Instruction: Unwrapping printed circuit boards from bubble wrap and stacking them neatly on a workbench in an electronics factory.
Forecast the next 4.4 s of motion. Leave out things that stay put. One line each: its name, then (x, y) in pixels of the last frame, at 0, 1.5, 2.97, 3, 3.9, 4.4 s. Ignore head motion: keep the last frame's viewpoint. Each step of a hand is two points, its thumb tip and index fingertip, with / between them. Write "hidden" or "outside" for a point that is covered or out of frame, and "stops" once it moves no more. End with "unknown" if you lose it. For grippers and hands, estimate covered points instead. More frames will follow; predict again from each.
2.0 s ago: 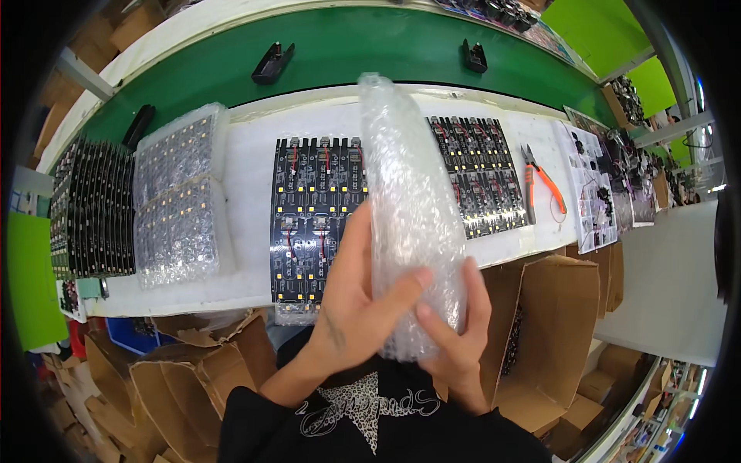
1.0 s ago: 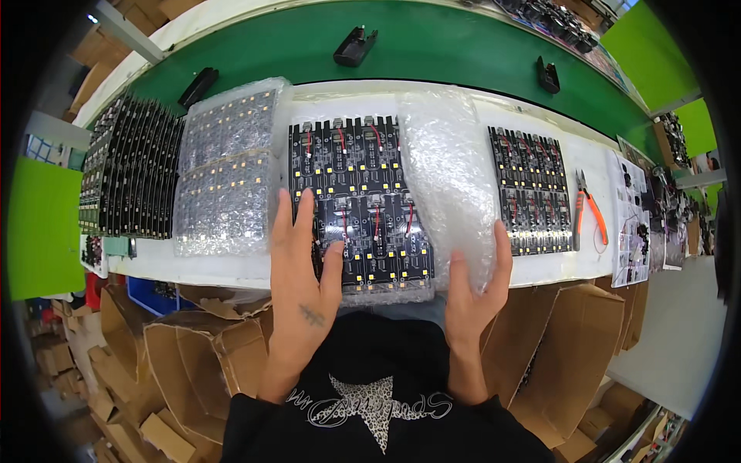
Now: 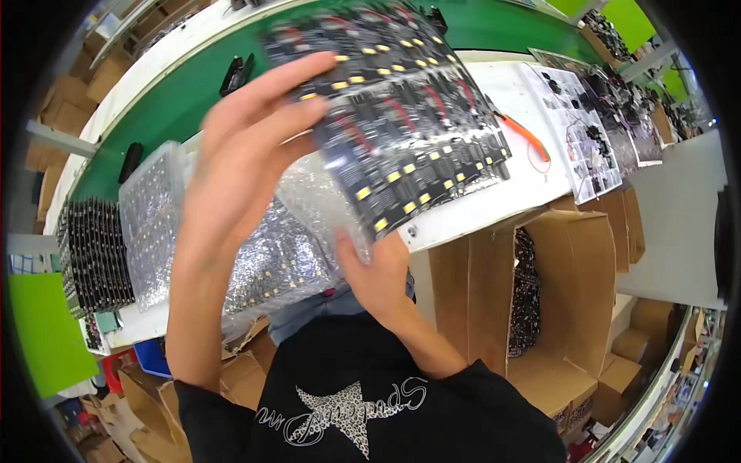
clear bubble wrap sheet: (324, 208) (105, 270) (339, 141) (322, 144) (331, 182) (328, 276)
black circuit board panel: (394, 116) (363, 130) stops
black circuit board panel: (272, 255) (272, 255) (272, 255) (272, 255) (257, 228) (215, 168)
left hand: (313, 106)/(329, 65) (246, 277)/(246, 252) (367, 220)/(282, 154) (365, 231)/(276, 159) (229, 276)/(200, 244) (126, 251)/(126, 175)
right hand: (342, 236)/(355, 200) (181, 355)/(134, 315) (401, 254)/(431, 196) (404, 249)/(425, 198) (349, 248)/(378, 198) (333, 255)/(330, 214)

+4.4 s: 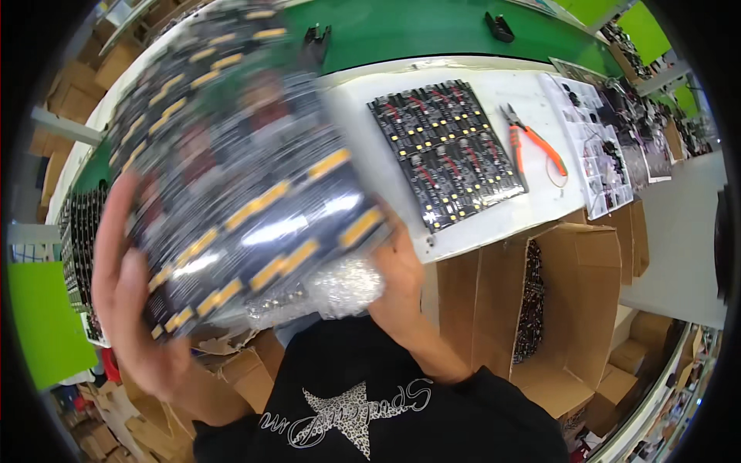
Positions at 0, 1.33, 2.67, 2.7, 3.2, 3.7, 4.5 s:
clear bubble wrap sheet: (345, 284) (353, 196) (275, 172) (271, 176) (394, 185) (354, 190) (317, 250)
black circuit board panel: (237, 174) (364, 158) stops
black circuit board panel: hidden (262, 245) (262, 245) (262, 245) (262, 245) (277, 245) (444, 128)
left hand: (136, 264)/(134, 175) (339, 238)/(310, 192) (322, 373)/(245, 218) (331, 387)/(268, 212) (382, 244)/(353, 179) (253, 282)/(230, 247) (379, 90)/(381, 65)
right hand: (351, 261)/(351, 221) (405, 296)/(436, 214) (318, 324)/(314, 300) (331, 322)/(325, 297) (375, 325)/(440, 237) (379, 280)/(399, 243) (351, 287)/(334, 260)

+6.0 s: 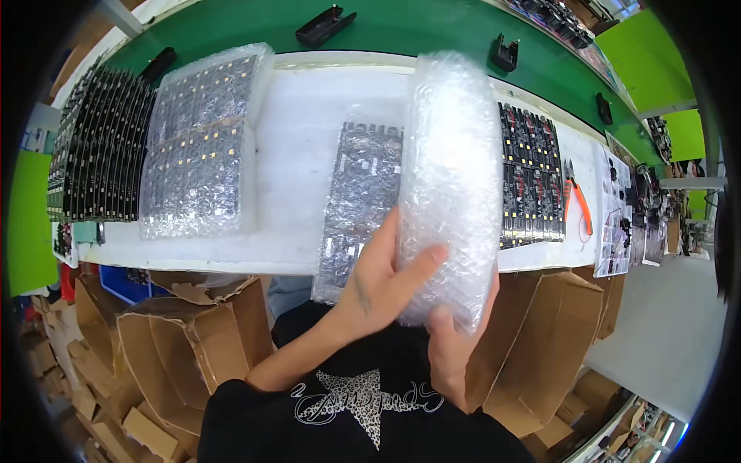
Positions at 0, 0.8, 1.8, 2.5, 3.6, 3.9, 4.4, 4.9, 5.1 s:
clear bubble wrap sheet: (452, 191) (404, 128) (369, 177) (324, 148) (289, 254) (212, 316) (164, 268) (226, 265) (214, 271)
black circuit board panel: (365, 203) (313, 201) (149, 212) (533, 172) (522, 172) stops
left hand: (445, 251)/(431, 201) (306, 236)/(281, 189) (82, 289)/(66, 243) (521, 161)/(520, 130) (303, 375)/(245, 248) (237, 360)/(239, 330) (193, 276)/(161, 270) (218, 260)/(210, 264) (240, 269)/(225, 260)
right hand: (428, 309)/(478, 258) (426, 265)/(456, 215) (373, 274)/(357, 246) (336, 308)/(337, 268) (399, 332)/(422, 233) (253, 349)/(240, 314) (258, 295)/(245, 274) (272, 299)/(267, 278) (262, 327)/(249, 305)

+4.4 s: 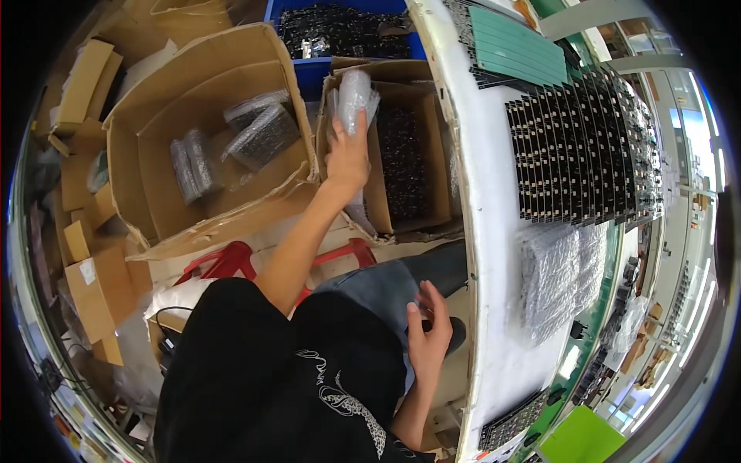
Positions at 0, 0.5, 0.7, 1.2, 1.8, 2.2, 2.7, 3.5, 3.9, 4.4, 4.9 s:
clear bubble wrap sheet: (353, 104) (340, 162) (333, 149) (351, 161) (383, 183) (428, 217) stops
bubble-wrapped pack of circuit boards: (558, 275) (558, 275) (558, 275) (558, 275) (560, 288) (542, 342) (587, 373) (554, 358) (519, 309) (409, 213) (520, 221)
tan rubber band: (571, 271) (571, 271) (571, 271) (571, 271) (548, 320) (526, 356) (571, 369) (582, 394) (633, 293) (588, 387) (509, 458)
left hand: (357, 157)/(363, 111) (350, 158)/(339, 143) (345, 187)/(350, 165) (397, 262)/(397, 253) (506, 327)/(514, 307) (526, 378)/(547, 311) (552, 397)/(610, 359) (520, 376)/(570, 349) (474, 327)/(496, 293) (395, 250)/(417, 202) (511, 299)/(515, 231)
right hand: (415, 307)/(429, 285) (413, 320)/(425, 304) (412, 344)/(427, 323) (539, 354)/(548, 340) (553, 344)/(551, 316) (497, 395)/(517, 378) (548, 394)/(559, 400) (594, 400)/(582, 401) (648, 308)/(644, 305) (593, 397)/(592, 393) outside/(512, 460)

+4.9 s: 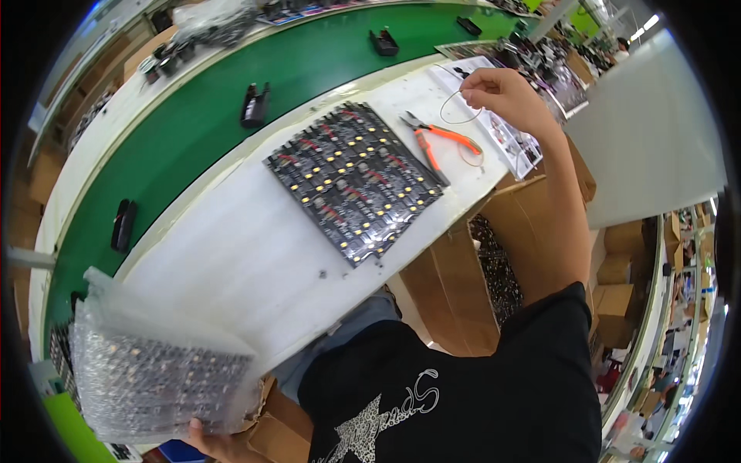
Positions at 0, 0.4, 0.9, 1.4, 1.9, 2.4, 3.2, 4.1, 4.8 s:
bubble-wrapped pack of circuit boards: (162, 370) (187, 327) (195, 310) (207, 305) (211, 310) (184, 333) (215, 345) (202, 319) (210, 320)
tan rubber band: (461, 108) (473, 148) (465, 148) stops
orange-handled cutting pliers: (432, 137) (432, 137) (421, 135) (444, 82) (413, 99) stops
left hand: (190, 420)/(168, 400) (189, 387)/(191, 360) (204, 381)/(188, 361) (210, 382)/(187, 357) (218, 379)/(199, 349) (206, 398)/(195, 347) (197, 356)/(181, 369) (192, 387)/(173, 355) (191, 365)/(157, 358)
right hand: (471, 97)/(468, 93) (488, 131)/(486, 126) (440, 128)/(435, 115) (448, 76)/(448, 69) (403, 79)/(404, 70) (238, 368)/(215, 303) (253, 341)/(237, 249) (219, 394)/(184, 361) (248, 394)/(207, 369)

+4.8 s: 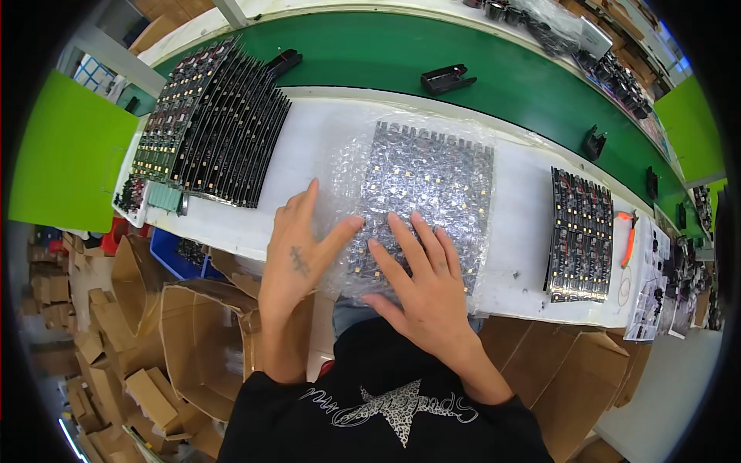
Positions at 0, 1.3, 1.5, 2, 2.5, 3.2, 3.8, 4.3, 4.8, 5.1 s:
bubble-wrapped pack of circuit boards: (417, 214) (501, 221) (508, 227) (495, 222) (471, 225) (442, 202) (436, 213) (423, 214) (415, 181) (405, 178)
black circuit board panel: (428, 208) (450, 208) (450, 208) (426, 211) (405, 166) (582, 233) stops
left hand: (356, 225)/(315, 183) (490, 241)/(492, 208) (496, 244)/(492, 205) (375, 224)/(349, 179) (309, 174)/(308, 129) (561, 248)/(570, 212) (482, 258)/(496, 229) (464, 274)/(466, 236) (370, 237)/(411, 211) (340, 227)/(324, 184)
right hand: (375, 297)/(378, 245) (454, 342)/(533, 265) (482, 316)/(531, 254) (483, 292)/(497, 250) (465, 298)/(482, 253) (454, 297)/(477, 254) (500, 274)/(504, 253) (477, 267)/(481, 242) (382, 230)/(402, 198) (378, 222)/(391, 198)

